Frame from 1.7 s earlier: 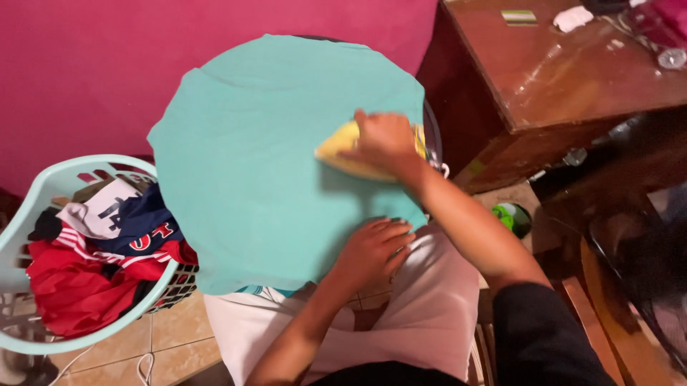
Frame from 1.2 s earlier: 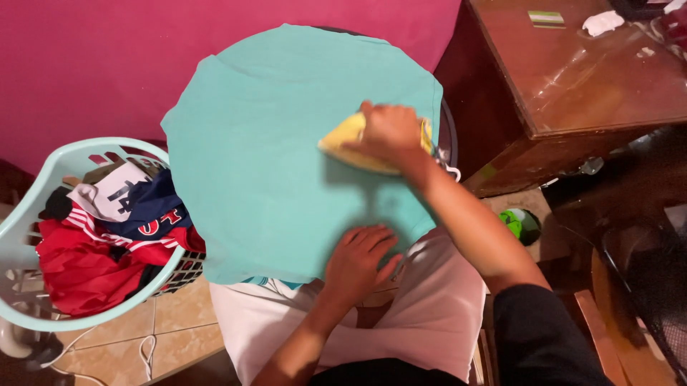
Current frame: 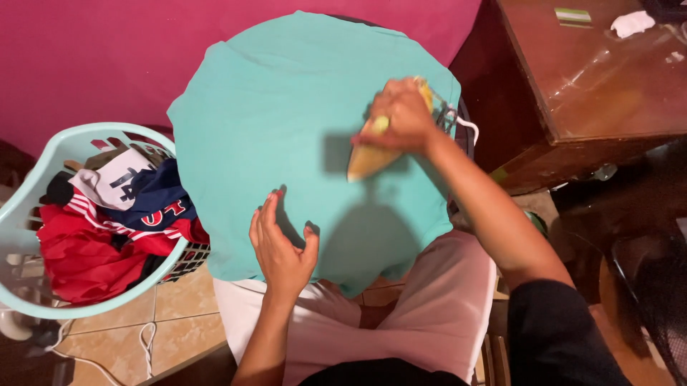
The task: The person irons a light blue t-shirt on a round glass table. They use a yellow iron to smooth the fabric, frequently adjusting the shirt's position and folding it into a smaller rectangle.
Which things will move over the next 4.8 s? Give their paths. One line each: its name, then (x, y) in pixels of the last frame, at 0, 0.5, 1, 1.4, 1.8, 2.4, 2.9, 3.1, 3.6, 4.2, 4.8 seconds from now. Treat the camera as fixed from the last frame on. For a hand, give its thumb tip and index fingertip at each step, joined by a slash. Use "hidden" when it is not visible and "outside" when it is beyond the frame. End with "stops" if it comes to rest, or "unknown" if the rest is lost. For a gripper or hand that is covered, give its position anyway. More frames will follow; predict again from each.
yellow iron: (386, 131) (387, 118) (373, 138) (349, 173) (351, 113) (328, 106) (370, 144) (382, 102) (376, 168) (388, 168) (377, 162)
light blue t-shirt: (311, 152) (311, 152) (311, 152) (311, 152) (311, 152) (311, 152) (311, 152) (311, 152) (322, 163) (329, 162) (323, 164)
left hand: (307, 228)/(275, 197) (318, 228)/(303, 194) (312, 227)/(298, 193) (308, 226)/(302, 203) (309, 227)/(310, 219) (334, 236)/(318, 203) (351, 254)/(329, 220) (404, 283)/(415, 223) (418, 271)/(435, 256) (449, 310)/(461, 287) (254, 231)/(213, 206)
right hand: (353, 139)/(379, 122) (362, 117)/(378, 112) (328, 124)/(362, 120) (329, 170)/(339, 147) (321, 104)/(344, 84) (298, 92)/(322, 79) (343, 133)/(363, 114) (354, 84)/(379, 66) (348, 159)/(366, 137) (362, 159)/(386, 147) (355, 156)/(374, 138)

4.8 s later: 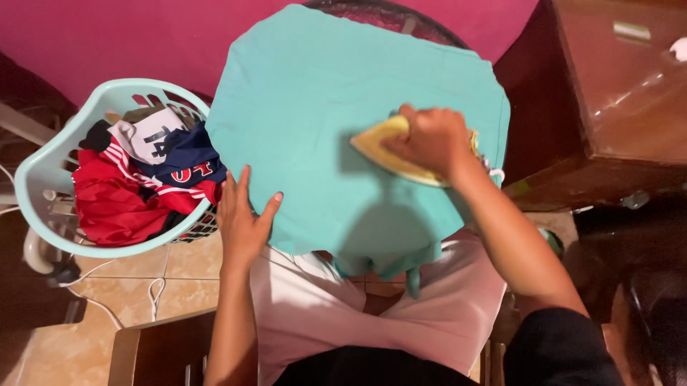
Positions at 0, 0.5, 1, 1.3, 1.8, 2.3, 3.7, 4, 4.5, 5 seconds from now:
yellow iron: (410, 149) (403, 116) (378, 96) (351, 162) (342, 136) (337, 96) (303, 114) (308, 102) (348, 149) (380, 86)
light blue t-shirt: (356, 144) (356, 149) (350, 148) (346, 149) (341, 150) (352, 148) (354, 141) stops
left hand: (282, 197)/(246, 167) (220, 175)/(217, 180) (193, 155)/(166, 154) (209, 197)/(193, 185) (187, 198)/(176, 183) (195, 198)/(180, 178) (290, 259)/(303, 215) (291, 256)/(304, 215) (282, 254)/(303, 217) (273, 248)/(302, 215)
right hand: (389, 140)/(411, 125) (376, 104)/(398, 87) (349, 79)/(377, 68) (324, 164)/(346, 141) (310, 134)/(335, 110) (305, 81)/(327, 62) (272, 109)/(294, 83) (277, 93)/(294, 63) (320, 145)/(348, 131) (348, 68)/(379, 51)

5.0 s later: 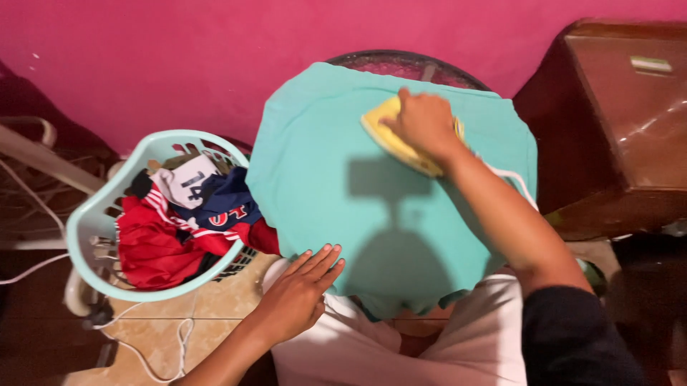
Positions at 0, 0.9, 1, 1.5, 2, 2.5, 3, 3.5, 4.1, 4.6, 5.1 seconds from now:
yellow iron: (410, 134) (441, 192) (446, 201) (476, 134) (492, 188) (502, 165) (483, 215) (478, 215) (477, 180) (471, 189) (470, 188)
light blue t-shirt: (389, 188) (389, 188) (389, 188) (389, 188) (389, 188) (389, 188) (388, 193) (381, 197) (378, 199) (373, 198) (367, 198)
left hand: (316, 296)/(344, 262) (322, 296)/(346, 264) (323, 296)/(346, 264) (325, 293)/(349, 263) (325, 292)/(348, 261) (383, 256)/(366, 227) (375, 225)/(340, 197) (363, 186)/(333, 164) (391, 138)/(382, 127) (408, 94)/(403, 97) (423, 90)/(421, 76)
right hand: (380, 120)/(408, 103) (418, 186)/(445, 171) (423, 196)/(454, 183) (472, 133)/(499, 99) (478, 212)/(504, 164) (478, 168)/(509, 138) (464, 229)/(486, 199) (462, 229)/(487, 199) (474, 196)/(487, 160) (475, 207)/(484, 170) (473, 204)/(484, 169)

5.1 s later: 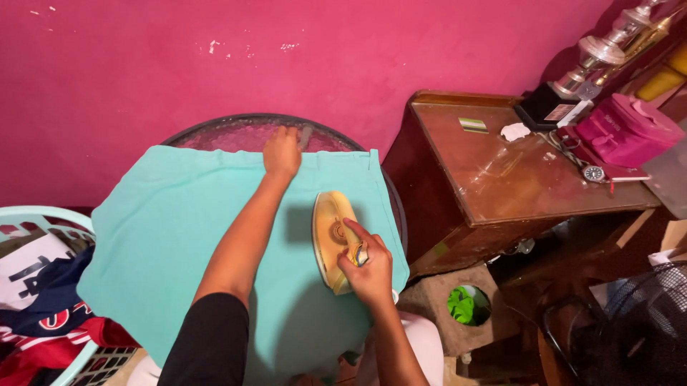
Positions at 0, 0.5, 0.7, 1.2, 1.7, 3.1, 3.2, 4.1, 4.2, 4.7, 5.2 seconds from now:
yellow iron: (337, 241) (339, 241) (342, 227) (331, 228) (320, 218) (376, 203) (377, 197) (365, 195) (364, 180) (356, 171) (337, 182)
left hand: (298, 148)/(295, 136) (325, 159)/(333, 136) (290, 190)/(284, 173) (283, 193)/(260, 173) (278, 190)/(257, 172) (284, 190)/(260, 169) (287, 189)/(261, 169) (284, 189)/(259, 170) (283, 190)/(259, 170) (283, 191)/(260, 172) (274, 191)/(254, 174)
right hand: (342, 257)/(347, 221) (338, 257)/(347, 220) (341, 238)/(353, 209) (337, 243)/(338, 204) (325, 226)/(328, 194) (349, 193)/(382, 179) (347, 188)/(379, 174) (344, 191)/(369, 173) (346, 181)/(368, 155) (340, 171)/(359, 147) (331, 184)/(350, 159)

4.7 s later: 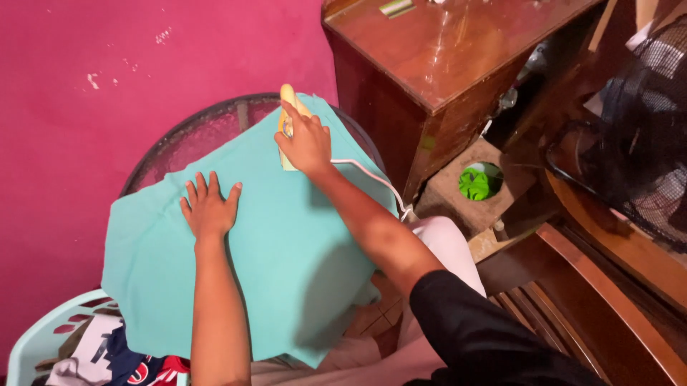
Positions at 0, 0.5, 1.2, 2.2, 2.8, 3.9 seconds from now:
yellow iron: (293, 127) (283, 146) (280, 147) (259, 175) (238, 174) (297, 135)
left hand: (239, 182)/(212, 175) (232, 186)/(209, 181) (197, 192)/(170, 191) (200, 184)/(177, 177) (174, 191)/(165, 181) (177, 186)/(157, 182)
right hand: (278, 135)/(282, 102) (279, 152)/(283, 118) (283, 148)/(280, 118) (270, 172)/(253, 145) (252, 170)/(234, 145) (301, 131)/(302, 105)

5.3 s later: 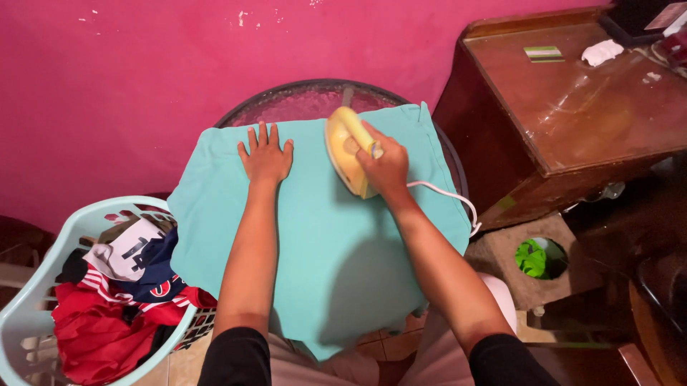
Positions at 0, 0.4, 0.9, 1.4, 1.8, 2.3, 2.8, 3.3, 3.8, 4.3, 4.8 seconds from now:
yellow iron: (352, 151) (342, 141) (367, 133) (388, 129) (383, 139) (418, 128) (405, 125) (412, 119) (371, 141) (351, 142) (404, 131)
right hand: (358, 150)/(364, 122) (349, 141)/(352, 112) (372, 133)/(378, 106) (391, 127)/(404, 101) (377, 141)/(394, 116) (392, 119)/(423, 103) (373, 125)/(405, 101) (377, 114)/(411, 94) (362, 150)/(366, 118) (355, 147)/(351, 118) (417, 136)/(432, 106)

